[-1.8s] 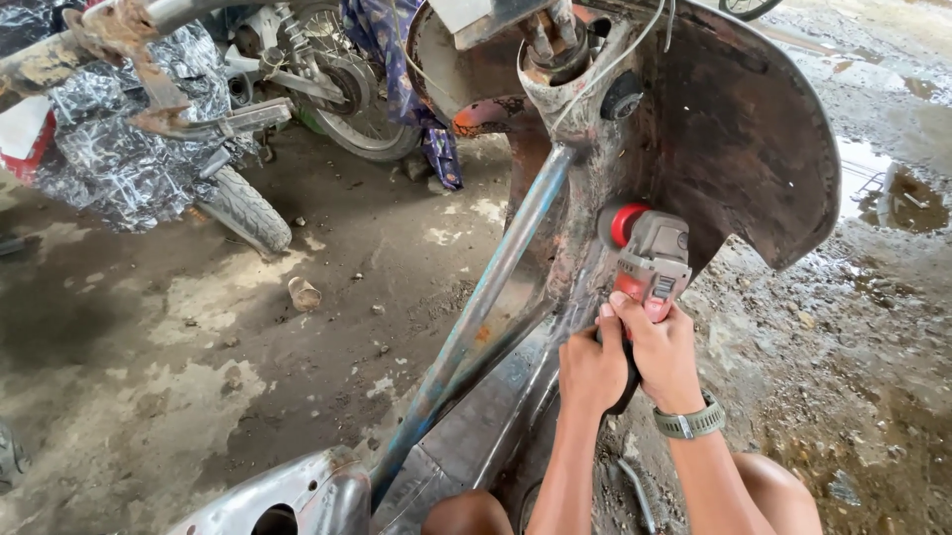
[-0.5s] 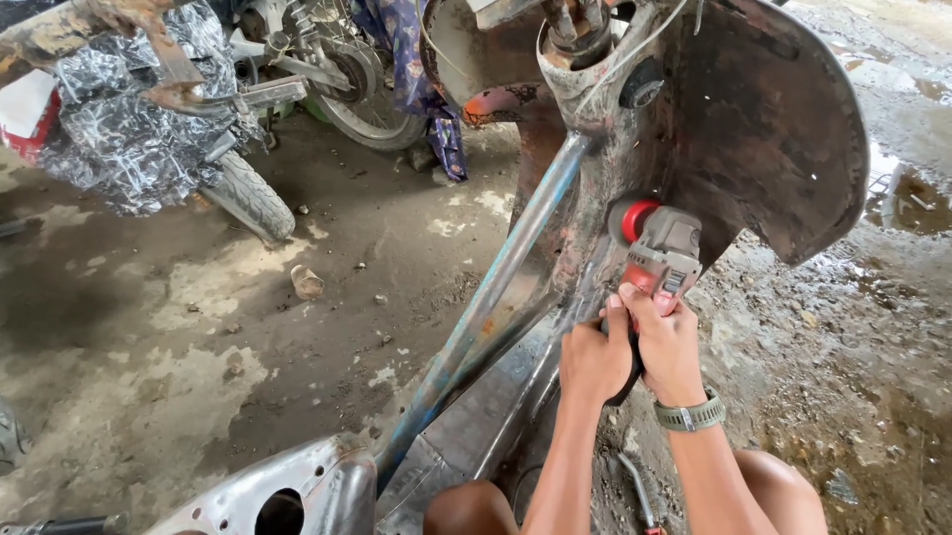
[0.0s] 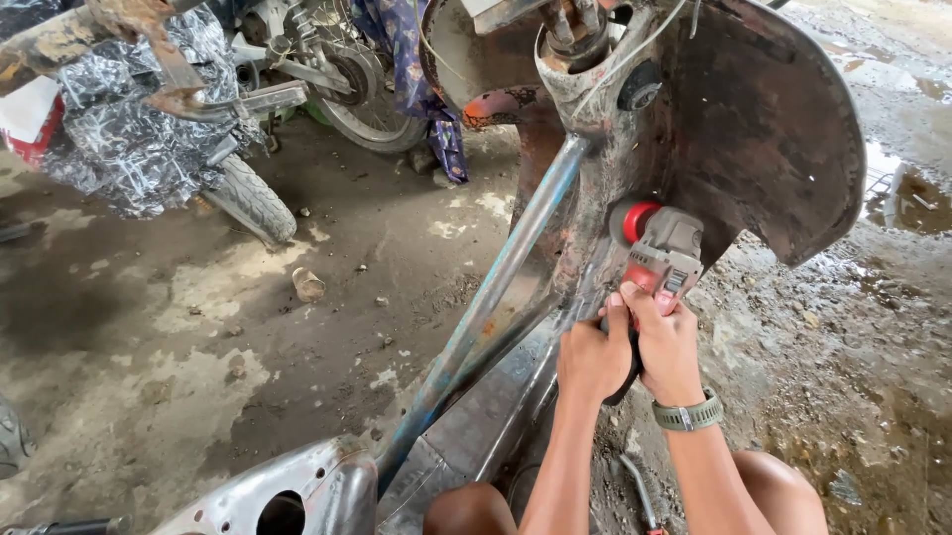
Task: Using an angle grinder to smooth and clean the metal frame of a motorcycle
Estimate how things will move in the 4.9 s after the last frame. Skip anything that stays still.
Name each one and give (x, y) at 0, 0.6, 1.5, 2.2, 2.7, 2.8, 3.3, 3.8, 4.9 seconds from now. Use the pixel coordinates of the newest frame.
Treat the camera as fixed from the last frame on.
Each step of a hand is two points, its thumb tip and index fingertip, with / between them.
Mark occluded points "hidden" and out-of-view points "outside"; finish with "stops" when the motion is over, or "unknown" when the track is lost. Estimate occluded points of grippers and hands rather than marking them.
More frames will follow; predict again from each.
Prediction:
red and grey angle grinder: (652, 276) (650, 277) (658, 274) (662, 275) (658, 281) (665, 281) (683, 282) (694, 278) (696, 276)
left hand: (620, 299)/(620, 337) (625, 300)/(615, 332) (632, 298)/(613, 327) (631, 299)/(612, 330) (652, 307)/(600, 344) (660, 307)/(601, 345) (674, 299)/(607, 337) (687, 287)/(621, 333) (698, 285)/(621, 329)
right hand: (613, 274)/(622, 295) (614, 274)/(622, 299) (622, 272)/(626, 293) (635, 271)/(631, 295) (644, 279)/(615, 293) (651, 278)/(630, 296) (674, 268)/(655, 292) (686, 264)/(670, 287) (690, 259)/(668, 280)

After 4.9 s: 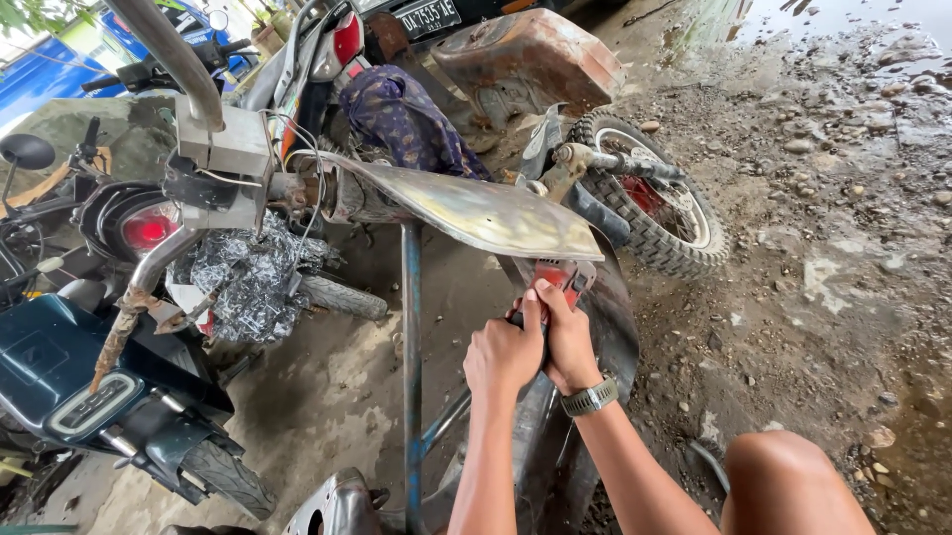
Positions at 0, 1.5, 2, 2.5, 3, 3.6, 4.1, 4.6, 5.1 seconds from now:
left hand: (538, 296)/(521, 344) (530, 307)/(519, 354) (532, 299)/(517, 348) (530, 298)/(519, 347) (522, 304)/(514, 355) (526, 300)/(516, 347) (522, 295)/(517, 342) (511, 297)/(515, 348) (515, 296)/(514, 348)

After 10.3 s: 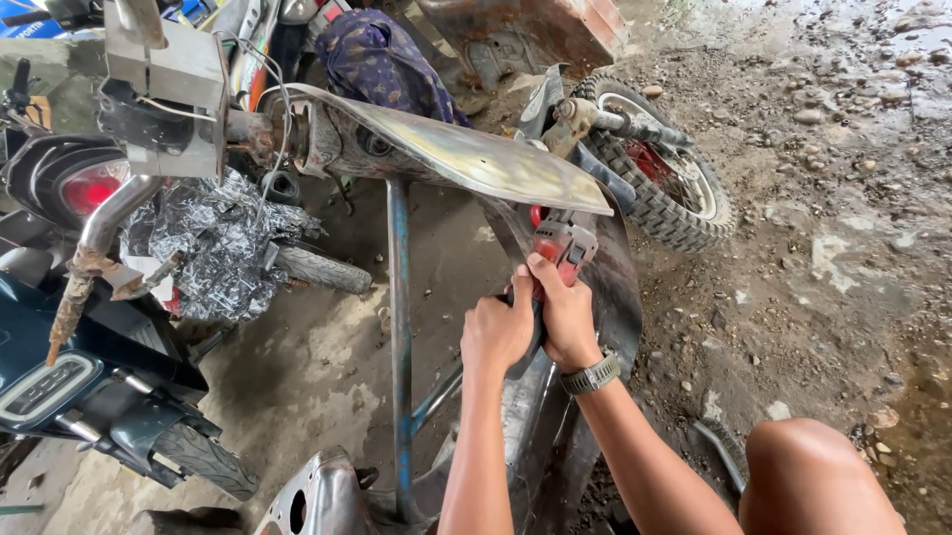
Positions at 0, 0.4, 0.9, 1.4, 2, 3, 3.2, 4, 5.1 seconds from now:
red and grey angle grinder: (555, 254) (552, 253) (550, 264) (570, 348) (634, 381) (707, 376) (706, 375) (722, 366) (728, 375)
bare metal scooter frame: (519, 253) (519, 253) (519, 253) (529, 287) (545, 279) (536, 267) (533, 264) (526, 261) (554, 279)
left hand: (532, 270)/(519, 323) (527, 267)/(515, 319) (525, 283)/(506, 328) (414, 282)/(405, 320) (385, 261)/(387, 285) (373, 251)/(370, 267) (373, 253)/(368, 268) (364, 241)/(360, 259) (394, 271)/(392, 295)
right hand: (527, 251)/(527, 263) (527, 250)/(525, 263) (534, 274)/(533, 288) (556, 354)/(541, 359) (625, 387)/(604, 383) (705, 388)/(679, 371) (706, 386)/(679, 369) (721, 373)/(699, 356) (723, 382)/(704, 364)

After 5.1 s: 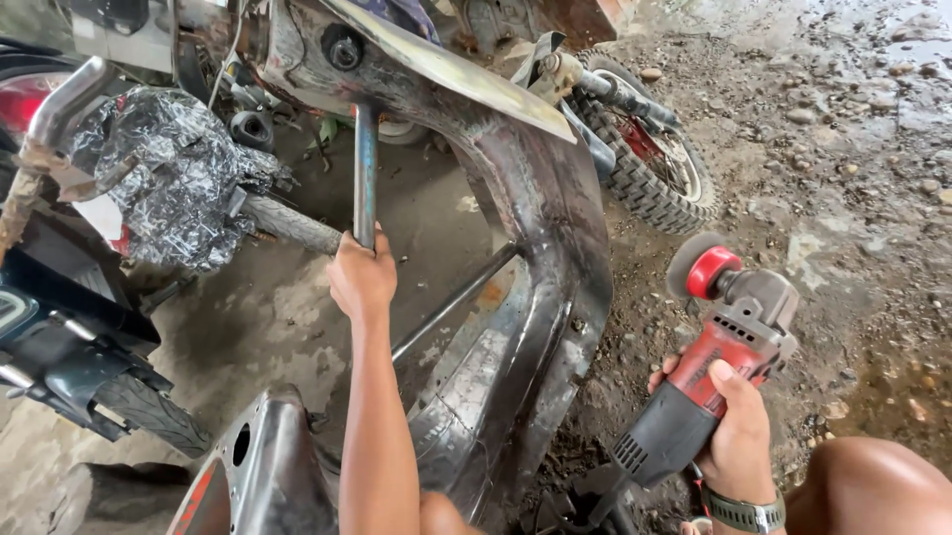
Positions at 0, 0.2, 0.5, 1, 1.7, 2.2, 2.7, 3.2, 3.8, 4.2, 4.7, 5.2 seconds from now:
red and grey angle grinder: (718, 360) (726, 363) (757, 366) (781, 359) (673, 393) (608, 377) (601, 358) (607, 350) stops
bare metal scooter frame: (543, 253) (550, 260) (559, 267) (561, 270) (546, 261) stops
left hand: (377, 227)/(372, 253) (387, 238)/(382, 267) (406, 252)/(394, 286) (416, 269)/(396, 299) (615, 445)/(644, 466) (575, 420)/(581, 408) (572, 384)/(586, 380) (576, 376)/(589, 370) (579, 376)/(597, 388) (579, 376)/(598, 393) stops
right hand: (714, 366)/(694, 347) (724, 368)/(701, 350) (757, 369)/(734, 352) (783, 360)/(755, 348) (649, 403)/(645, 382) (585, 397)/(596, 414) (574, 374)/(577, 367) (580, 367)/(586, 368) stops

